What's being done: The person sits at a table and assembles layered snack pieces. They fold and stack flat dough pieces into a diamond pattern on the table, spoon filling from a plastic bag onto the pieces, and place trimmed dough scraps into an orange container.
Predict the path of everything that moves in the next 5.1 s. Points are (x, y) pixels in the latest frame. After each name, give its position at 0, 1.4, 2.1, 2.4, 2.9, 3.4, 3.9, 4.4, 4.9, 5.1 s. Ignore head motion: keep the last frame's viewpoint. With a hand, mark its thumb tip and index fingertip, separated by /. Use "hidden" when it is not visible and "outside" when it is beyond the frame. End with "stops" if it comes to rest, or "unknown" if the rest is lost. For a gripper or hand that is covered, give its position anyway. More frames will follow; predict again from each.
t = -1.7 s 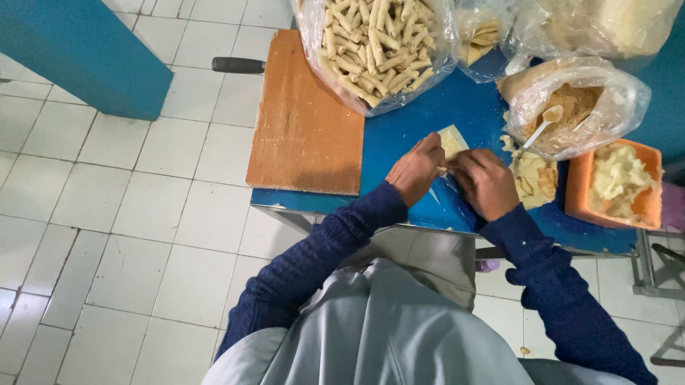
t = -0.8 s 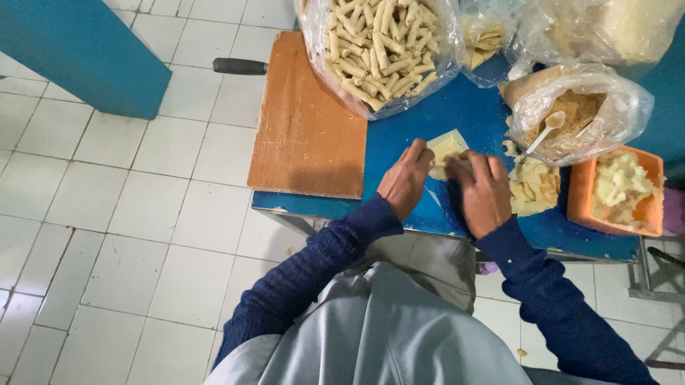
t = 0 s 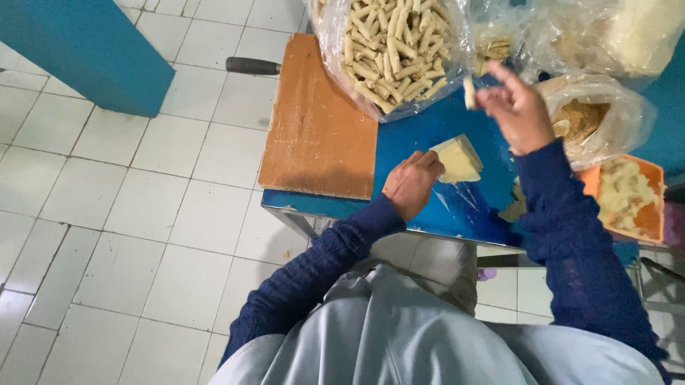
white plastic spoon: (560, 129) (549, 153) (460, 184) (455, 185) (526, 166) (563, 133) stops
thin dough wrapper: (457, 159) (457, 159) (457, 159) (457, 159) (457, 159) (452, 176) stops
left hand: (430, 181)/(439, 175) (433, 178)/(428, 154) (423, 184)/(421, 169) (420, 175)/(420, 173) (428, 180)/(428, 172) (433, 194)/(435, 174) (432, 191)/(435, 177) (434, 198)/(438, 179) (433, 175)/(434, 171) (436, 184)/(435, 177)
right hand: (480, 93)/(490, 58) (561, 171)/(558, 165) (488, 206)/(480, 190) (489, 211)/(473, 192) (548, 200)/(546, 187) (473, 195)/(475, 183) (459, 208)/(465, 195) (452, 192)/(458, 187) (455, 181)/(459, 176) (450, 184)/(448, 178)

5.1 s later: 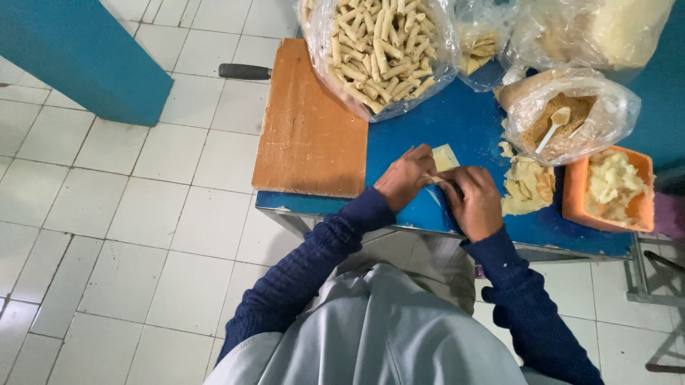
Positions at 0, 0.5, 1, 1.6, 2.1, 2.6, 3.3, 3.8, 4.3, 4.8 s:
white plastic spoon: (553, 127) (553, 127) (553, 127) (553, 127) (553, 127) (553, 127) (557, 124) (557, 131) (536, 144) (484, 174)
thin dough wrapper: (440, 172) (439, 172) (438, 173) (440, 169) (440, 155) (448, 115) hidden hidden hidden hidden
left hand: (432, 182)/(431, 176) (432, 174)/(433, 173) (432, 166)/(430, 166) (427, 172)/(429, 161) (423, 198)/(434, 184) (436, 205)/(442, 183) (430, 204)/(439, 183) (428, 204)/(438, 184) (423, 189)/(426, 170) (418, 175)/(412, 164)
right hand: (445, 181)/(443, 175) (443, 181)/(445, 176) (443, 180)/(446, 168) (453, 186)/(443, 168) (464, 164)/(448, 135) (449, 109)/(452, 81) (532, 149)/(542, 137) (561, 163)/(562, 149) (542, 167)/(547, 156) (503, 201)/(499, 186)

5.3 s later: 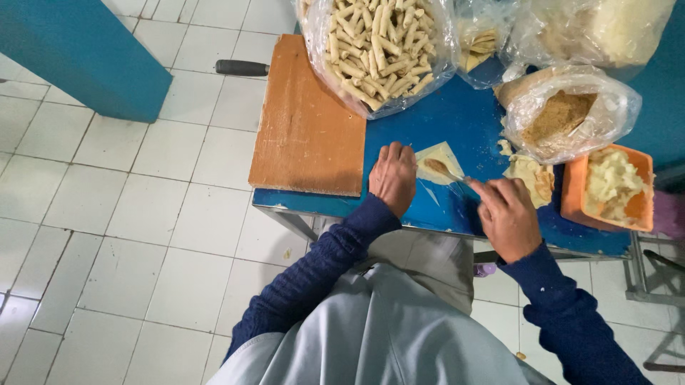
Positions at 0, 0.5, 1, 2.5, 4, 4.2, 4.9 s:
white plastic spoon: (448, 174) (530, 156) (553, 122) stops
left hand: (412, 163)/(410, 157) (425, 162)/(422, 162) (427, 182)/(427, 162) (430, 185)/(433, 162) (433, 160)/(432, 159) (434, 161)/(432, 156) (431, 160)/(431, 152)
right hand: (486, 203)/(469, 177) (553, 196)/(547, 173) (461, 180)/(463, 169) (457, 183)/(457, 161) (440, 170)/(445, 163) (441, 166)/(445, 161) (451, 178)/(445, 158)

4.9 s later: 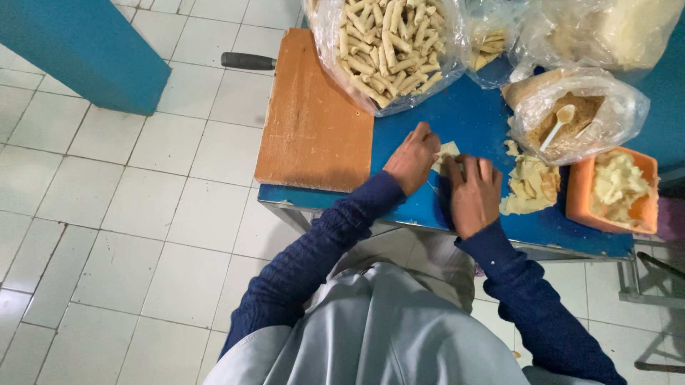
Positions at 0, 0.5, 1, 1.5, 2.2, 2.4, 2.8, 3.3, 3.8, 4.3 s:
white plastic spoon: (559, 124) (559, 124) (559, 124) (562, 120) (554, 140) (542, 143) (554, 139) (539, 146) (533, 156) (446, 176)
thin dough wrapper: (442, 163) (447, 147) (465, 82) hidden hidden hidden hidden hidden hidden hidden
thin dough wrapper: hidden (449, 163) (449, 163) (468, 160) (435, 169) stops
left hand: (434, 159)/(434, 151) (429, 162)/(424, 148) (430, 161)/(428, 151) (457, 160)/(460, 149) (415, 175)/(425, 145) (414, 176)/(421, 145) (412, 175)/(415, 145) stops
right hand: (453, 178)/(449, 157) (473, 149)/(453, 120) (476, 82)/(473, 62) (549, 136)/(560, 138) (563, 154)/(563, 148) (549, 151)/(549, 148) (569, 162)/(567, 155) (549, 159)/(549, 155) (548, 186)/(547, 172) (477, 200)/(462, 179)

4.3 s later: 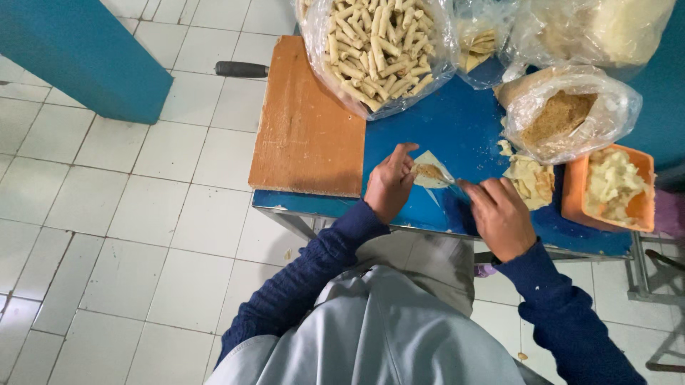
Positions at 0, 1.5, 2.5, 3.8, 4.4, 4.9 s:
white plastic spoon: (442, 178) (556, 124) stops
thin dough wrapper: (429, 171) (431, 168) (429, 168) (428, 153) (429, 149) (405, 67)
left hand: (408, 173)/(415, 146) (421, 176)/(424, 165) (426, 178)/(424, 170) (421, 173)/(423, 159) (430, 208)/(430, 176) (433, 208)/(432, 177)
right hand: (474, 201)/(459, 180) (443, 192)/(448, 173) (432, 176)/(434, 169) (448, 158)/(436, 140) (440, 157)/(428, 126) (409, 67)/(411, 65)

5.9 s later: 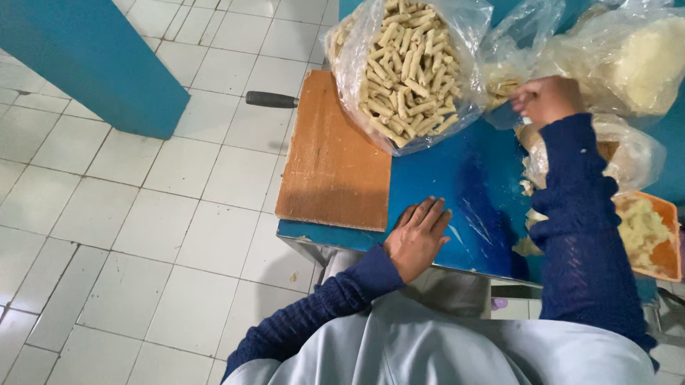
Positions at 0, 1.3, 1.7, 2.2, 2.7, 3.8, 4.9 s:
stack of dough wrappers: hidden (562, 91) (480, 186) (466, 210) (462, 203) (447, 199) (407, 198)
pale dough scrap: hidden hidden hidden hidden hidden (469, 203) (500, 194)
left hand: (446, 242)/(448, 213) (441, 234)/(447, 207) (481, 230)/(459, 180) (445, 195)/(460, 195) (456, 224)/(455, 189) (437, 210)/(446, 196) (420, 209)/(411, 190)
right hand: (518, 92)/(506, 90) (577, 86)/(582, 87) (497, 180)/(495, 174) (492, 202)/(483, 202) (487, 196)/(471, 192) (473, 210)/(476, 205) (530, 194)/(524, 180)

